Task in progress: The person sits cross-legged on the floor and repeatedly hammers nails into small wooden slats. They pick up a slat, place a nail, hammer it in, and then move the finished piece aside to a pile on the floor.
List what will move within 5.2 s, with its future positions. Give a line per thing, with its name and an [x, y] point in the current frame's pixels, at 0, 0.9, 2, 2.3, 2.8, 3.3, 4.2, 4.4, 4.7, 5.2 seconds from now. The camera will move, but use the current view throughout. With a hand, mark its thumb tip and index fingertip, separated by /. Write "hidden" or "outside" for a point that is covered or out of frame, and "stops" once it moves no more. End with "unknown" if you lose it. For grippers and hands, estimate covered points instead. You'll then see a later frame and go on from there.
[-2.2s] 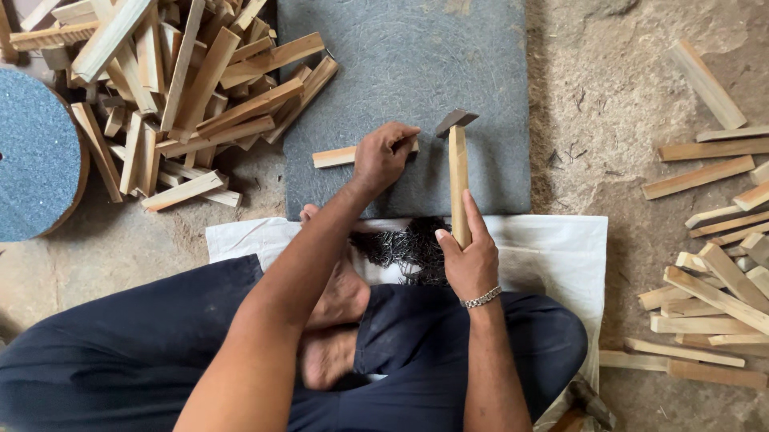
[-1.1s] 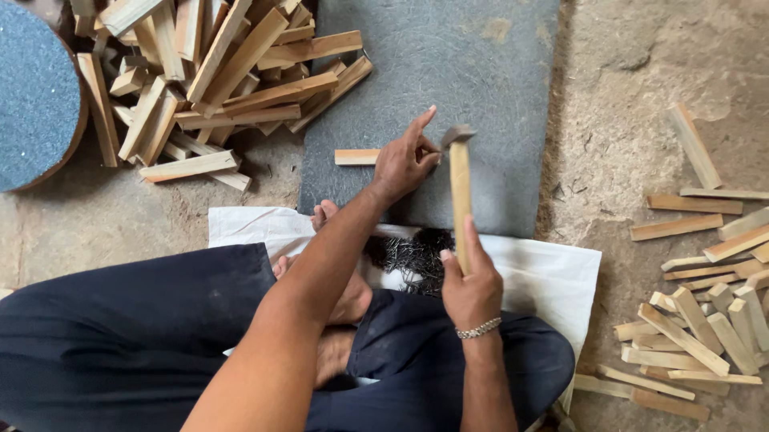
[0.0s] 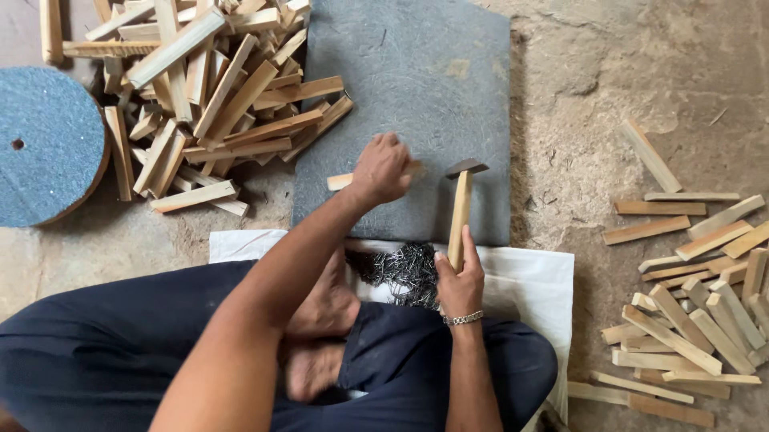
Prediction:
hammer with pale wooden handle: [460, 212] [433, 203] [429, 200] [448, 206] [450, 203] [453, 202] [447, 198] [443, 193] [441, 184] [467, 190]
pale wooden slat with orange edge: [374, 175] [367, 171] [367, 171] [367, 171] [367, 171] [367, 171] [359, 167] stops
left hand: [409, 171]/[405, 163] [393, 278]/[397, 267] [406, 267]/[402, 263] [398, 254]/[396, 253] [396, 235]/[400, 228] [407, 158]/[407, 149] [406, 165]/[413, 158] [406, 169]/[407, 141] [405, 168]/[399, 130] [402, 171]/[395, 126]
right hand: [438, 252]/[467, 223] [424, 254]/[445, 218] [422, 256]/[443, 217] [431, 254]/[457, 219] [432, 250]/[458, 215] [434, 250]/[462, 215] [431, 249]/[457, 216] [423, 251]/[450, 219] [424, 248]/[451, 217] [431, 250]/[461, 224]

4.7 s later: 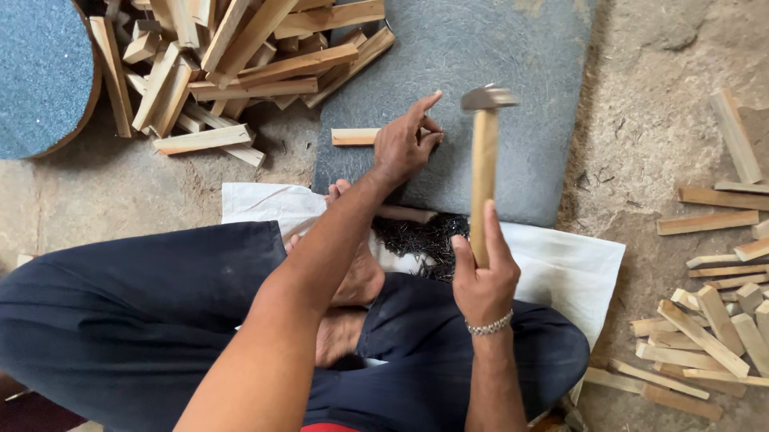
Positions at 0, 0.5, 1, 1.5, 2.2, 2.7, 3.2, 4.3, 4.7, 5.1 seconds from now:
hammer with pale wooden handle: [483, 166] [514, 175] [456, 186] [477, 209] [468, 182] [487, 185] [477, 179] [486, 190] [471, 186] [457, 188]
pale wooden slat with orange edge: [382, 137] [388, 139] [387, 141] [381, 150] hidden hidden hidden outside stops
pale yellow wooden slat: [661, 380] [661, 380] [661, 380] [661, 380] [661, 380] [690, 427] [723, 398] [402, 137] stops
left hand: [439, 139]/[436, 94] [434, 142]/[432, 90] [429, 141]/[430, 91] [397, 153]/[392, 145] [455, 196]/[474, 187] [622, 396]/[631, 388] [656, 362]/[640, 369] [387, 191]/[398, 169] [405, 246]/[403, 241] [407, 242]/[404, 234]
right hand: [455, 236]/[490, 205] [463, 240]/[502, 214] [441, 243]/[467, 207] [456, 244]/[485, 215] [430, 221]/[457, 199] [451, 224]/[488, 197] [444, 228]/[467, 196] [453, 237]/[493, 206] [442, 235]/[479, 202] [432, 238]/[465, 202]

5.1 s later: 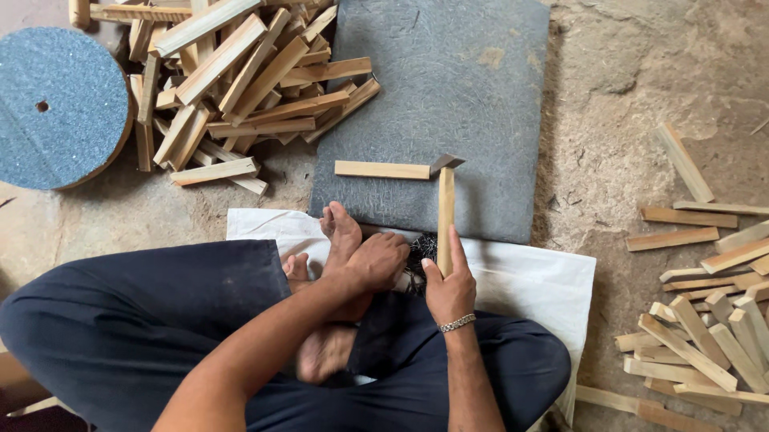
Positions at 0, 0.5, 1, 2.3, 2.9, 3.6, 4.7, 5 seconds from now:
hammer with pale wooden handle: [446, 214] [469, 214] [470, 211] [464, 199] [448, 203] [444, 212] [474, 213] [468, 216]
left hand: [403, 266]/[401, 259] [414, 238]/[414, 226] [424, 167]/[431, 161] [431, 171]/[433, 133] [427, 172]/[423, 122] [428, 180]/[425, 124] [379, 189]/[369, 167] [395, 181]/[393, 168]
right hand: [425, 260]/[454, 226] [440, 253]/[474, 222] [442, 252]/[476, 222] [441, 256]/[470, 225] [432, 256]/[457, 224] [433, 263]/[457, 229] [445, 256]/[477, 229] [442, 261]/[475, 231]

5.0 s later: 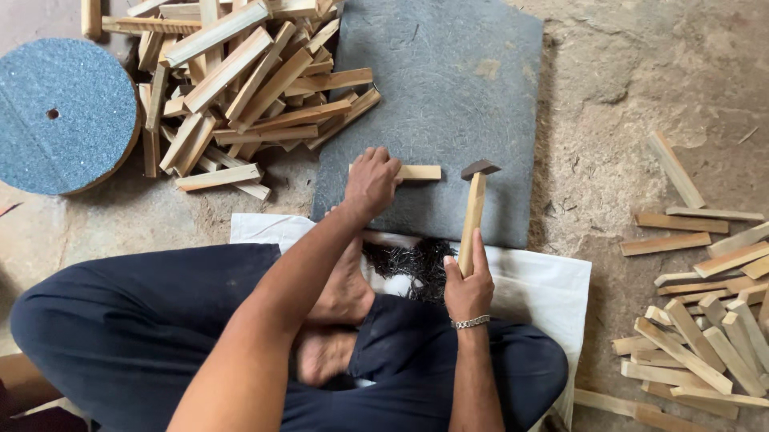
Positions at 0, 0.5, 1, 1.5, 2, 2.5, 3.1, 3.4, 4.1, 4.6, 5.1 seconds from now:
hammer with pale wooden handle: [472, 216] [457, 213] [460, 212] [465, 213] [466, 209] [468, 208] [467, 208] [465, 192] [458, 198] [461, 208] [475, 229]
pale yellow wooden slat: [395, 173] [391, 167] [391, 167] [391, 167] [391, 167] [391, 167] [388, 165] [383, 161] [378, 164] [384, 166] [387, 180]
left hand: [401, 181]/[399, 168] [402, 273]/[402, 269] [404, 278]/[405, 271] [411, 265]/[409, 265] [423, 226]/[427, 216] [433, 165]/[439, 157] [434, 168]/[440, 160] [429, 170]/[429, 135] [428, 172]/[421, 124] [413, 173]/[418, 129] [403, 188]/[405, 180]
right hand: [446, 259]/[478, 231] [438, 262]/[465, 229] [438, 260]/[465, 228] [443, 259]/[472, 227] [443, 257]/[473, 225] [445, 256]/[476, 224] [444, 254]/[473, 222] [438, 250]/[468, 221] [437, 255]/[465, 228] [434, 258]/[460, 232] [447, 271]/[478, 246]

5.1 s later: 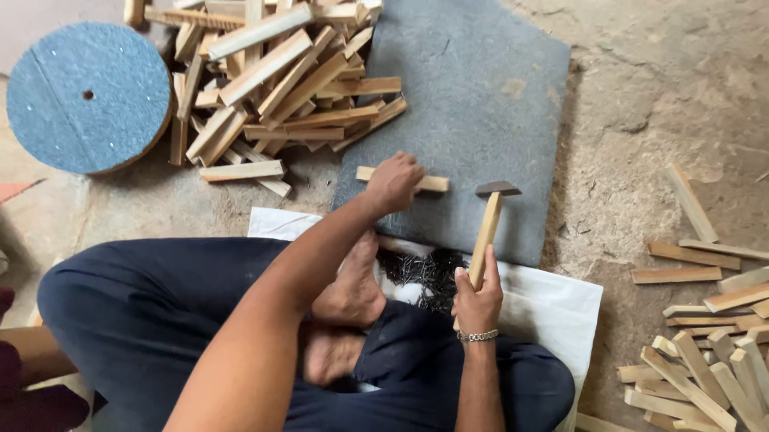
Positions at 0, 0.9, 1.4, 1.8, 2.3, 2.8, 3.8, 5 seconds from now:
hammer with pale wooden handle: [487, 232] [473, 209] [486, 215] [470, 214] [500, 234] [481, 219] [463, 222] [478, 219]
pale yellow wooden slat: [402, 179] hidden hidden hidden [228, 34] stops
two-tone wooden slat: [604, 426] [604, 426] outside outside [466, 204] [407, 175] stops
left hand: [417, 189]/[419, 181] [571, 396]/[578, 391] outside [641, 389]/[646, 411] [419, 203]/[425, 201] [400, 224]/[396, 214] [410, 276]/[409, 270] [441, 173]/[444, 165]
right hand: [458, 272]/[489, 248] [442, 269]/[472, 234] [451, 272]/[479, 239] [443, 267]/[472, 235] [466, 259]/[498, 244] [453, 261]/[483, 233] [442, 269]/[468, 235] [450, 264]/[483, 233]

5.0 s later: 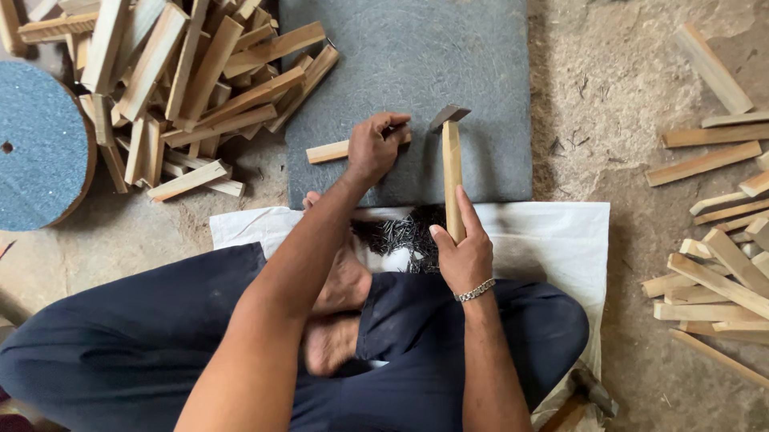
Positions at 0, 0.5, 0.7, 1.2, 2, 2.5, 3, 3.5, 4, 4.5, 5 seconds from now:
hammer with pale wooden handle: [452, 172] [452, 171] [450, 171] [424, 172] [435, 173] [461, 174] [457, 173] [438, 173] [444, 176] [449, 172] [453, 170]
left hand: [405, 129]/[406, 118] [401, 134]/[408, 122] [403, 137]/[410, 126] [405, 138]/[388, 94] [398, 143]/[382, 89] [400, 134]/[391, 125] [338, 144]/[324, 143] [409, 250]/[409, 242] [412, 243]/[410, 238] [406, 241]/[407, 231] [410, 130]/[413, 122]
right hand: [433, 228]/[461, 186] [433, 227]/[462, 186] [433, 226]/[459, 186] [420, 230]/[441, 189] [431, 232]/[449, 194] [441, 222]/[471, 184] [438, 227]/[467, 188] [432, 231]/[451, 188] [432, 229]/[454, 186] [433, 228]/[459, 187] [436, 226]/[463, 184]

